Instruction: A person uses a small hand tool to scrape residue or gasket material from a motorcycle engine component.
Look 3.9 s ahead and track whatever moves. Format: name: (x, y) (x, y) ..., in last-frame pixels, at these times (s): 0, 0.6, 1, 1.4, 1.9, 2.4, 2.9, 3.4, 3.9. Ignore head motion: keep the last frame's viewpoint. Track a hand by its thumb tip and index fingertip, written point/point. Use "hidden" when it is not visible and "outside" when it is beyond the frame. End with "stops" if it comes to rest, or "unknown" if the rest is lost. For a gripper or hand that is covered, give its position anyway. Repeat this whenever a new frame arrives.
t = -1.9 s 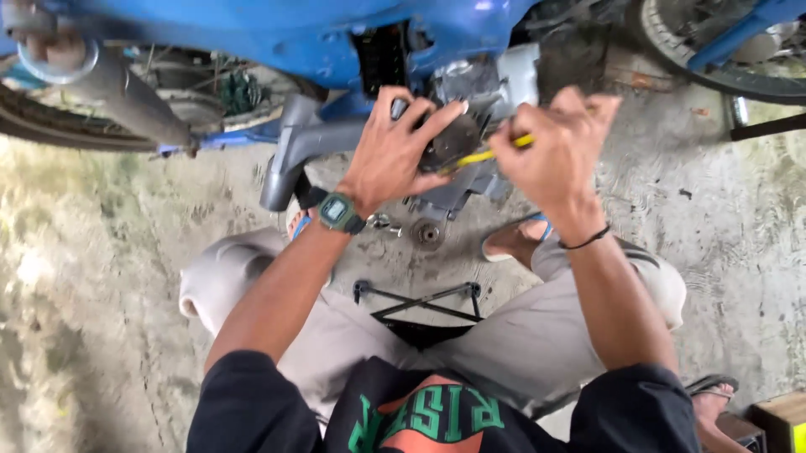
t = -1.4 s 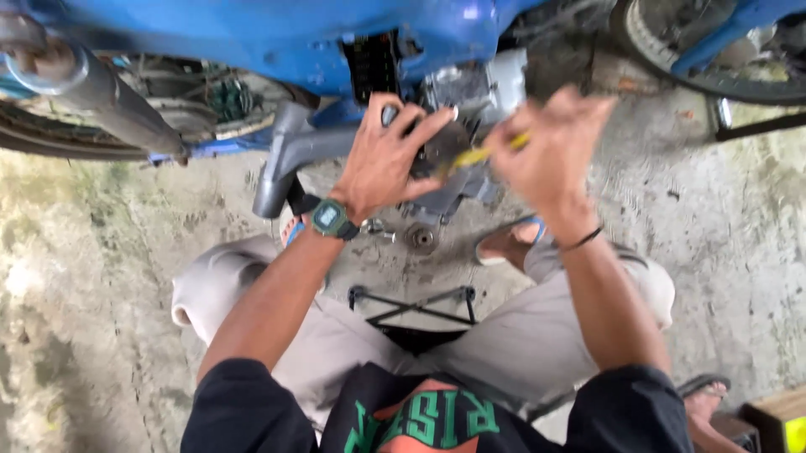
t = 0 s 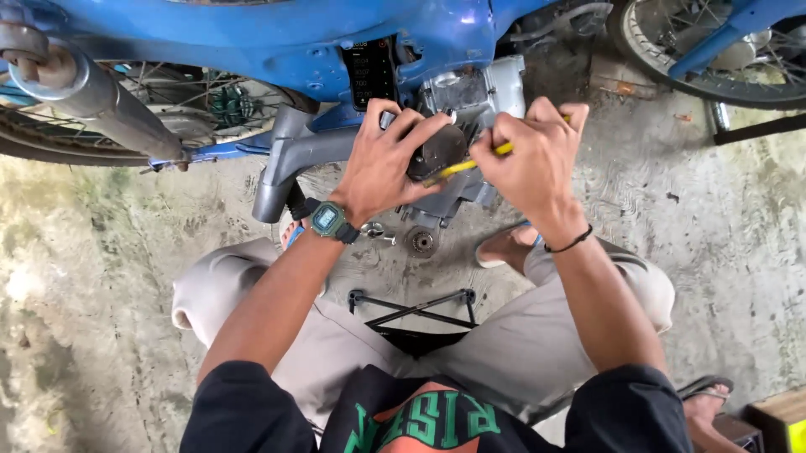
yellow-handled wire brush: (479, 160) (493, 152) (496, 150) (492, 148) (494, 148) (488, 154) (479, 163) (480, 162) (486, 154)
right hand: (490, 129)/(500, 152) (508, 118)/(516, 132) (513, 125)/(522, 135) (502, 125)/(517, 134) (505, 113)/(520, 130) (501, 121)/(511, 134) (499, 128)/(506, 153) (494, 133)/(513, 151) (498, 126)/(507, 137)

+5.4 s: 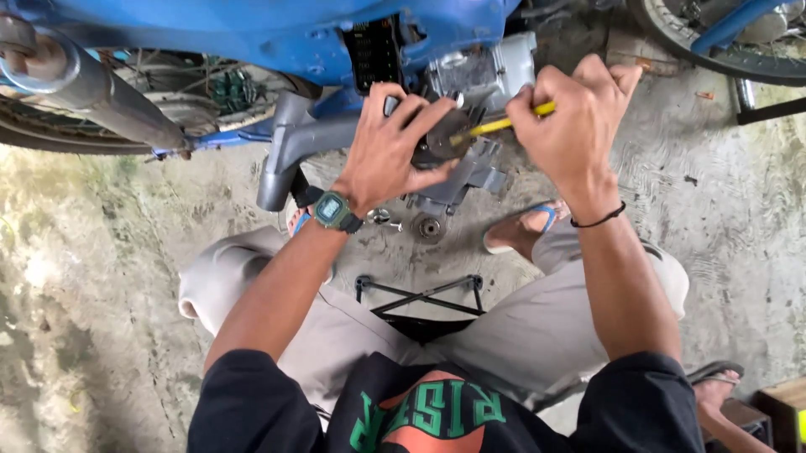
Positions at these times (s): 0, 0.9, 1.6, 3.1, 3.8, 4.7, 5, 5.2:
yellow-handled wire brush: (509, 121) (490, 136) (511, 115) (477, 144) (484, 177) (471, 145) (472, 152) (465, 147)
left hand: (454, 159)/(452, 100) (453, 160)/(449, 96) (453, 156)/(451, 95) (448, 161)/(452, 98) (449, 160)/(456, 93) (431, 150)/(441, 94) (430, 148)/(441, 90) (431, 120)/(433, 63)
right hand: (526, 85)/(536, 108) (505, 99)/(514, 114) (531, 77)/(538, 99) (492, 106)/(501, 124) (491, 199)/(494, 197) (476, 175)/(485, 139) (479, 183)/(484, 147) (470, 182)/(474, 149)

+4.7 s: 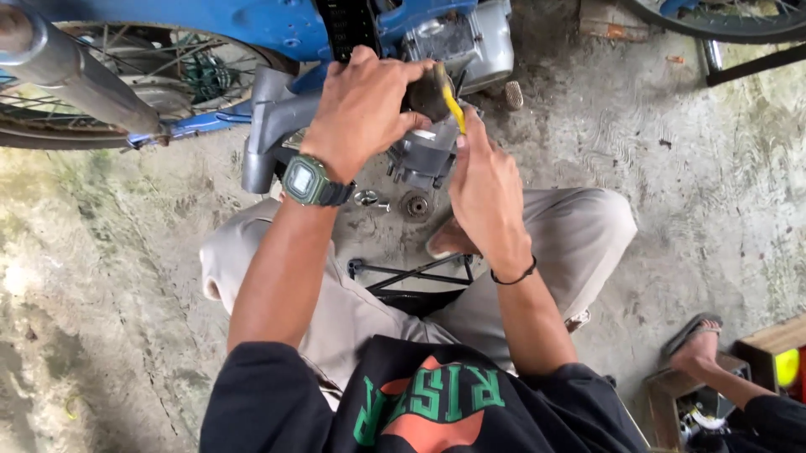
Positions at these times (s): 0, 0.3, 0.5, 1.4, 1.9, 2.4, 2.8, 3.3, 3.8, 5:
yellow-handled wire brush: (458, 116) (460, 123) (452, 118) (455, 97) (452, 82) (462, 104) (456, 116) (454, 104) (458, 120) (453, 112)
left hand: (418, 125)/(424, 65) (416, 122)/(423, 61) (416, 92)/(414, 32) (417, 95)/(412, 41) (428, 95)/(428, 63) (434, 92)/(428, 61) (426, 89)/(423, 62) (427, 99)/(422, 71) (420, 89)/(413, 57) (420, 98)/(412, 65)
right hand: (465, 146)/(472, 109) (469, 155)/(472, 118) (460, 154)/(461, 120) (459, 133)/(474, 67) (446, 91)/(456, 85) (458, 95)/(462, 91) (445, 113)/(451, 109) (448, 96)/(451, 97) (445, 115)/(450, 115) (445, 98)/(448, 115)

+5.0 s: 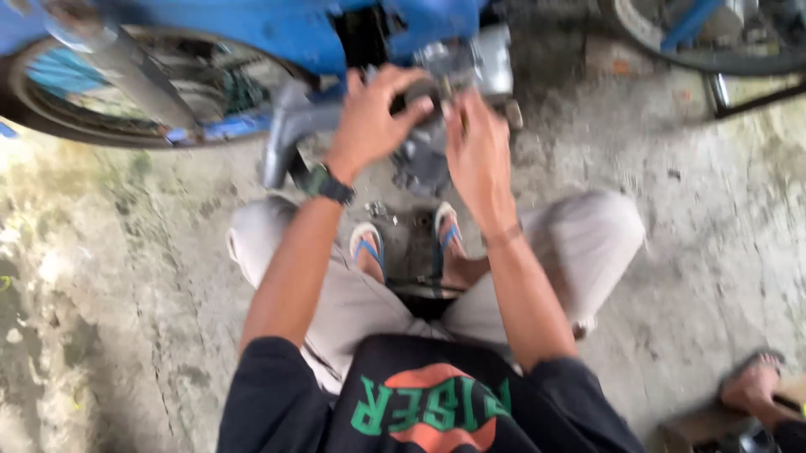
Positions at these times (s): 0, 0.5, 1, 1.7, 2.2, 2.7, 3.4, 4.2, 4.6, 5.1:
yellow-handled wire brush: (457, 118) (461, 110) (462, 107) (468, 112) (470, 96) (475, 119) (477, 107) (478, 127) (477, 137) (470, 108)
left hand: (430, 108)/(425, 80) (434, 116)/(436, 85) (442, 105)/(446, 77) (437, 100)/(438, 74) (439, 103)/(441, 73) (444, 108)/(444, 78) stops
right hand: (450, 105)/(453, 121) (455, 102)/(459, 105) (458, 108)/(461, 106) (459, 107)/(464, 109) (460, 88)/(463, 89) (466, 107)/(466, 114) (466, 97)/(472, 105) (466, 115)/(471, 125) (465, 125)/(466, 135) (463, 103)/(470, 100)

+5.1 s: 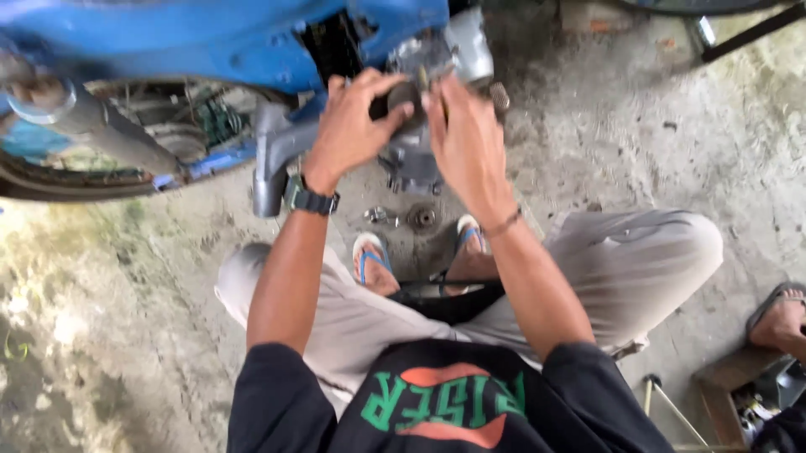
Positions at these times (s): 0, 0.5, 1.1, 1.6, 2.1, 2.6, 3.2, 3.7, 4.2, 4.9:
yellow-handled wire brush: (438, 106) (445, 107) (445, 124) (442, 119) (446, 107) (445, 128) (452, 129) (447, 108) (449, 129) (451, 105)
right hand: (431, 102)/(437, 98) (434, 103)/(439, 111) (437, 112)/(442, 124) (431, 115)/(439, 114) (436, 105)/(440, 108) (428, 123)/(436, 122) (432, 116)/(444, 123) (433, 100)/(439, 113) (436, 115)/(445, 127) (431, 94)/(440, 106)

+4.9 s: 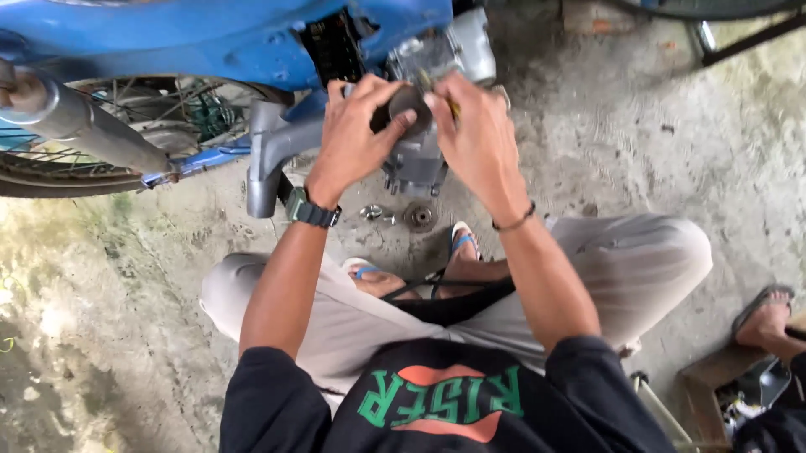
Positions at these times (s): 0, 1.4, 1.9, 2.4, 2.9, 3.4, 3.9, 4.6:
yellow-handled wire brush: (450, 106) (450, 127) (442, 111) (440, 134) (442, 118) (444, 130) (445, 148) (445, 121)
left hand: (413, 117)/(407, 90) (411, 114)/(403, 88) (405, 116)/(404, 87) (407, 107)/(403, 79) (411, 112)/(406, 85) (415, 121)/(412, 78) (421, 139)/(415, 74) (424, 138)/(412, 79)
right hand: (430, 95)/(439, 106) (435, 115)/(445, 127) (433, 104)/(442, 105) (430, 132)/(436, 128) (435, 111)/(442, 112) (433, 119)/(443, 131) (432, 138)/(440, 147) (434, 106)/(441, 116)

